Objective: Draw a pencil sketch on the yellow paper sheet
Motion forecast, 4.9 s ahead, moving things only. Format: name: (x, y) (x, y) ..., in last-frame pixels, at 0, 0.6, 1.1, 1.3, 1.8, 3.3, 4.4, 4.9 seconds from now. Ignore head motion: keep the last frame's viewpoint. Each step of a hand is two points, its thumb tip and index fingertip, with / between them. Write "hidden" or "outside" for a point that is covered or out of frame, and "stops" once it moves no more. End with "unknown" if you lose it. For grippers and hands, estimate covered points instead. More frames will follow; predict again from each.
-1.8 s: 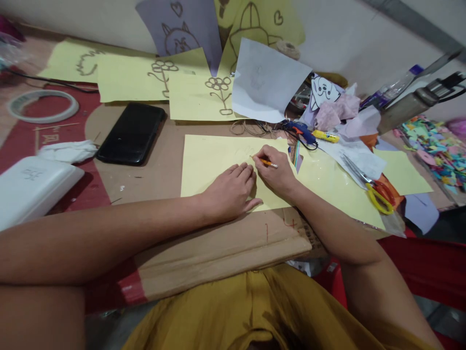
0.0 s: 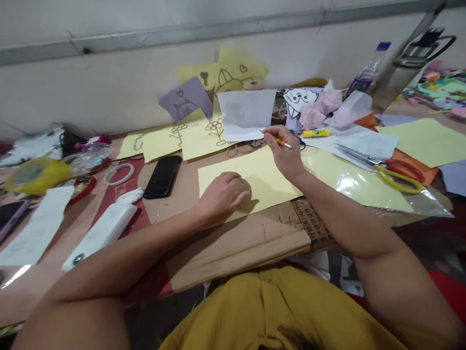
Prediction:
orange pencil: (278, 141) (263, 156) (260, 158) (264, 152) (250, 160) (253, 158) (249, 160) (246, 166)
left hand: (248, 192)/(244, 182) (235, 187)/(235, 177) (248, 198)/(243, 187) stops
right hand: (264, 135)/(264, 136) (252, 154)/(251, 156) (249, 159)/(251, 157) (248, 150)/(254, 151) (238, 156)/(240, 156) (241, 155)/(245, 159) (240, 158)/(245, 162) (238, 166)/(243, 170)

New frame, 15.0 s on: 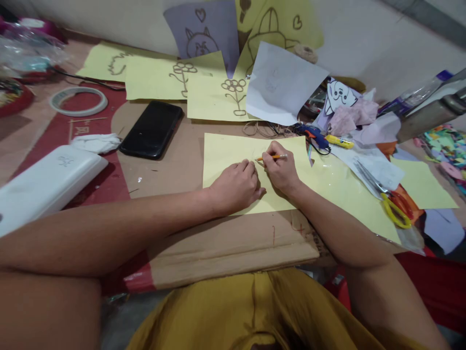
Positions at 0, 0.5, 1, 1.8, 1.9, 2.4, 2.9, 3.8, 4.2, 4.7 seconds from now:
orange pencil: (272, 157) (280, 150) (284, 150) (274, 150) (274, 149) (278, 162) (282, 178) stops
small white eraser with blue sleeve: hidden hidden hidden hidden hidden hidden hidden hidden (322, 119) (266, 146)
right hand: (264, 152)/(269, 161) (273, 142)/(274, 152) (278, 140)/(277, 151) (264, 145)/(264, 149) (260, 148)/(261, 142) (278, 166)/(280, 158) (326, 147)/(323, 146) (289, 149)/(290, 146) (308, 127)/(320, 123) (257, 147)/(264, 146)

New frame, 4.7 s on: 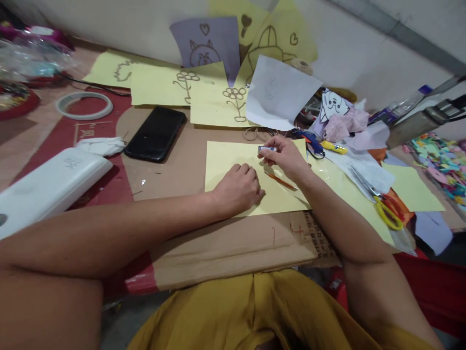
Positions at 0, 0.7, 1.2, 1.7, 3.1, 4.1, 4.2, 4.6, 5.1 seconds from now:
small white eraser with blue sleeve: (267, 151) (271, 145) (267, 152) (262, 158) (262, 153) (262, 148) (276, 139) hidden hidden
right hand: (258, 151)/(264, 150) (265, 143)/(264, 141) (261, 157)/(262, 151) (257, 160)/(263, 158) (258, 156)/(260, 155) (258, 149)/(261, 149) (270, 141)/(274, 139) (312, 157)/(314, 160) (293, 173)/(278, 173)

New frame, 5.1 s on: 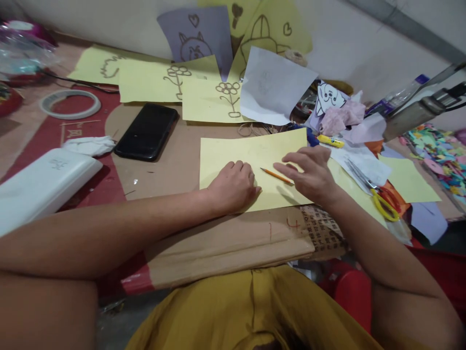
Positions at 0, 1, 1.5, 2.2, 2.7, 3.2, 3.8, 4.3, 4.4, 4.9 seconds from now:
orange pencil: (277, 176) (269, 145) (267, 149) (267, 149) (265, 150) (264, 149) (283, 138) (297, 137) (284, 142) (268, 148)
right hand: (288, 168)/(273, 168) (253, 143)/(256, 145) (253, 148)/(256, 152) (255, 147)/(257, 149) (254, 150)/(257, 154) (253, 151)/(255, 154) (266, 133)/(269, 140) (297, 127)/(284, 139) (271, 136)/(268, 148) (255, 147)/(258, 153)

